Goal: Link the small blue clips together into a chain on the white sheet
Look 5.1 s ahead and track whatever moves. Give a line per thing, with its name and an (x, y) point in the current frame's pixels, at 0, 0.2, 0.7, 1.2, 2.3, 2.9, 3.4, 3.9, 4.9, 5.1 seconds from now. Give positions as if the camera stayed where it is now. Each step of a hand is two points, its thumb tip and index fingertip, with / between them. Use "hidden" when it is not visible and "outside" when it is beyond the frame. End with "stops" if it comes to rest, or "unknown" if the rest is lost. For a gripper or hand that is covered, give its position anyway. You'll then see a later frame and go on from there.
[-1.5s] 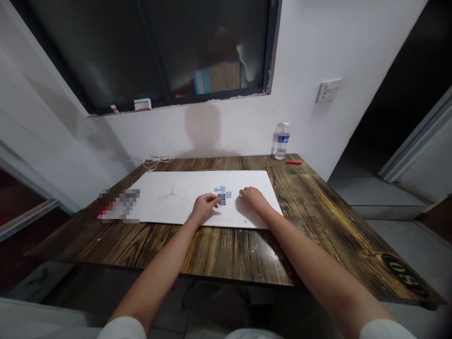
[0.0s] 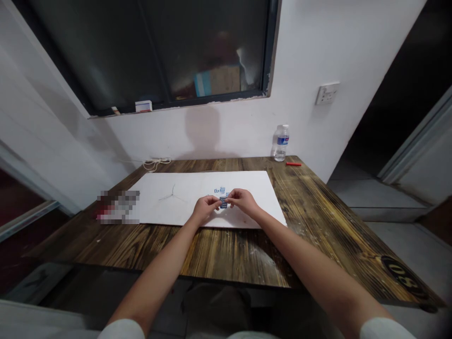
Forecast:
bunch of small blue clips: (222, 202) (223, 202) (219, 199) (217, 197) (216, 196) (217, 197) (220, 200) (218, 199) (212, 194) (212, 194)
left hand: (223, 202)/(220, 204) (223, 203)/(221, 205) (220, 198)/(218, 200) (216, 195)/(215, 198) (215, 195)/(214, 197) (217, 196)/(215, 198) (220, 199)/(218, 202) (218, 197)/(216, 199) (211, 193)/(210, 195) (211, 193)/(210, 195)
right hand: (224, 200)/(229, 201) (223, 201)/(228, 201) (230, 193)/(231, 194) (229, 206)/(226, 196) (234, 207)/(233, 208) (230, 196)/(226, 196) (223, 200)/(223, 203) (221, 204)/(219, 203) (230, 214)/(227, 214) (231, 214)/(227, 214)

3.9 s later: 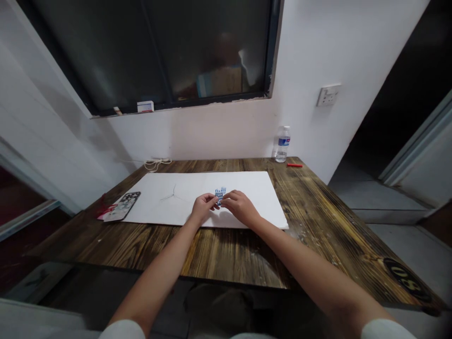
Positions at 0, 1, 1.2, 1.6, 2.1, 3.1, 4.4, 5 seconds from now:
bunch of small blue clips: (219, 200) (214, 194) (213, 194) (214, 194) (213, 195) (214, 194) (218, 197) (211, 193)
left hand: (219, 197)/(217, 200) (212, 193)/(211, 195) (213, 193)/(211, 195) (213, 193)/(211, 195) (212, 193)/(211, 195) (213, 193)/(211, 196) (217, 196)/(215, 198) (210, 192)/(209, 194)
right hand: (222, 205)/(220, 204) (231, 215)/(228, 214) (233, 214)/(228, 215) (233, 212)/(225, 212) (232, 211)/(231, 210) (239, 200)/(235, 200) (224, 198)/(226, 198) (219, 210)/(216, 207)

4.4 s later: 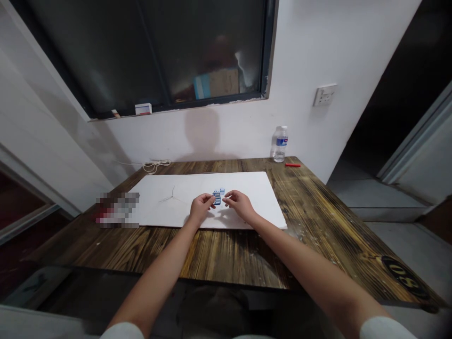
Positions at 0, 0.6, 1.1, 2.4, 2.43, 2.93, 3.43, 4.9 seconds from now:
bunch of small blue clips: (217, 198) (210, 194) (210, 194) (213, 196) (213, 196) (220, 202) (220, 202) (209, 193)
small blue clip: hidden hidden hidden (214, 218) (214, 215) (221, 202) hidden hidden
left hand: (216, 197)/(214, 199) (209, 193)/(208, 195) (208, 193)/(208, 195) (212, 194)/(211, 196) (213, 195)/(211, 197) (219, 200)/(218, 202) (219, 201)/(218, 203) (208, 192)/(206, 196)
right hand: (223, 199)/(225, 199) (218, 211)/(215, 208) (217, 225)/(217, 221) (216, 216)/(218, 218) (215, 214)/(218, 216) (221, 197)/(225, 203) (223, 198)/(225, 197) (218, 232)/(217, 224)

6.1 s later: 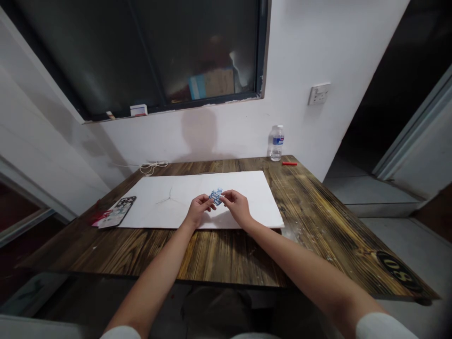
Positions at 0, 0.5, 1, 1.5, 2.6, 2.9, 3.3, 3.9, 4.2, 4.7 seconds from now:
bunch of small blue clips: (215, 198) (216, 198) (215, 199) (197, 192) (203, 195) (212, 199) (219, 205) (220, 207) (219, 205) (205, 195)
left hand: (214, 200)/(211, 203) (215, 201)/(212, 205) (214, 199)/(212, 201) (196, 191)/(195, 194) (203, 193)/(201, 196) (212, 197)/(209, 200) (218, 204)/(215, 207) (220, 208)/(216, 210) (219, 205)/(215, 207) (206, 194)/(202, 196)
right hand: (221, 197)/(221, 196) (216, 203)/(220, 201) (214, 206)/(218, 202) (207, 233)/(205, 213) (211, 230)/(208, 233) (213, 210)/(212, 211) (220, 201)/(221, 197) (218, 204)/(222, 198) (217, 203)/(222, 200) (216, 213)/(217, 203)

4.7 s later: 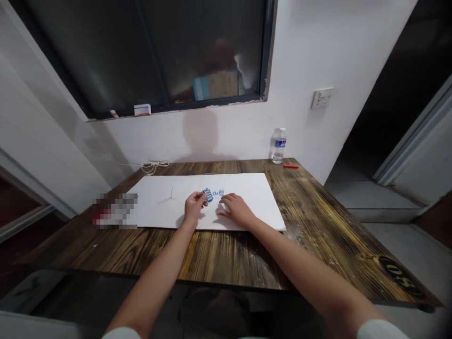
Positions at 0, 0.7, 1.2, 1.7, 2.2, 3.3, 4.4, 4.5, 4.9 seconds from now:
bunch of small blue clips: (207, 195) (207, 196) (207, 196) (207, 196) (207, 195) (217, 198) (217, 204) stops
left hand: (208, 194)/(204, 196) (208, 194)/(204, 196) (207, 194)/(204, 197) (208, 194)/(204, 197) (208, 194)/(204, 196) (217, 199)/(212, 202) (220, 208)/(223, 202) (221, 207)/(224, 201) (220, 204)/(221, 204)
right hand: (217, 213)/(219, 204) (214, 216)/(219, 206) (216, 219)/(217, 203) (216, 230)/(220, 221) (218, 229)/(219, 229) (221, 200)/(223, 198) (221, 205)/(227, 204) (221, 204)/(227, 204) (221, 201)/(229, 201)

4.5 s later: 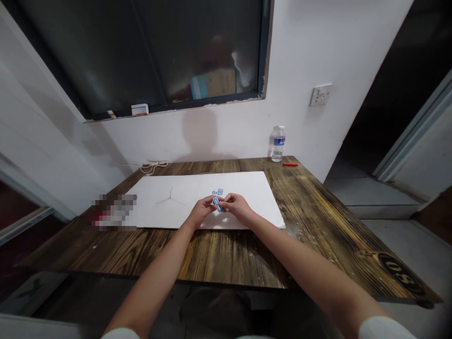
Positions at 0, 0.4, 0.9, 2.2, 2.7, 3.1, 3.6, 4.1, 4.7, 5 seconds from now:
bunch of small blue clips: (216, 202) (218, 201) (209, 196) (200, 193) (202, 194) (204, 194) (204, 194) (205, 195) (205, 194) (211, 197)
small blue clip: (220, 191) (220, 191) (220, 191) (221, 202) (223, 211) (221, 214) (224, 217) (223, 219) (226, 215) (228, 213)
left hand: (220, 207)/(223, 200) (219, 203)/(220, 203) (211, 196)/(208, 199) (202, 193)/(201, 196) (203, 194)/(202, 195) (205, 194)/(204, 196) (206, 194)/(205, 195) (207, 194)/(205, 196) (207, 194)/(205, 196) (214, 198)/(212, 200)
right hand: (220, 204)/(226, 203) (220, 200)/(228, 201) (227, 193)/(231, 194) (220, 217)/(220, 212) (220, 230)/(221, 221) (220, 231)/(220, 210) (223, 225)/(222, 214) (227, 221)/(223, 219) (230, 221)/(226, 220) (231, 210)/(228, 212)

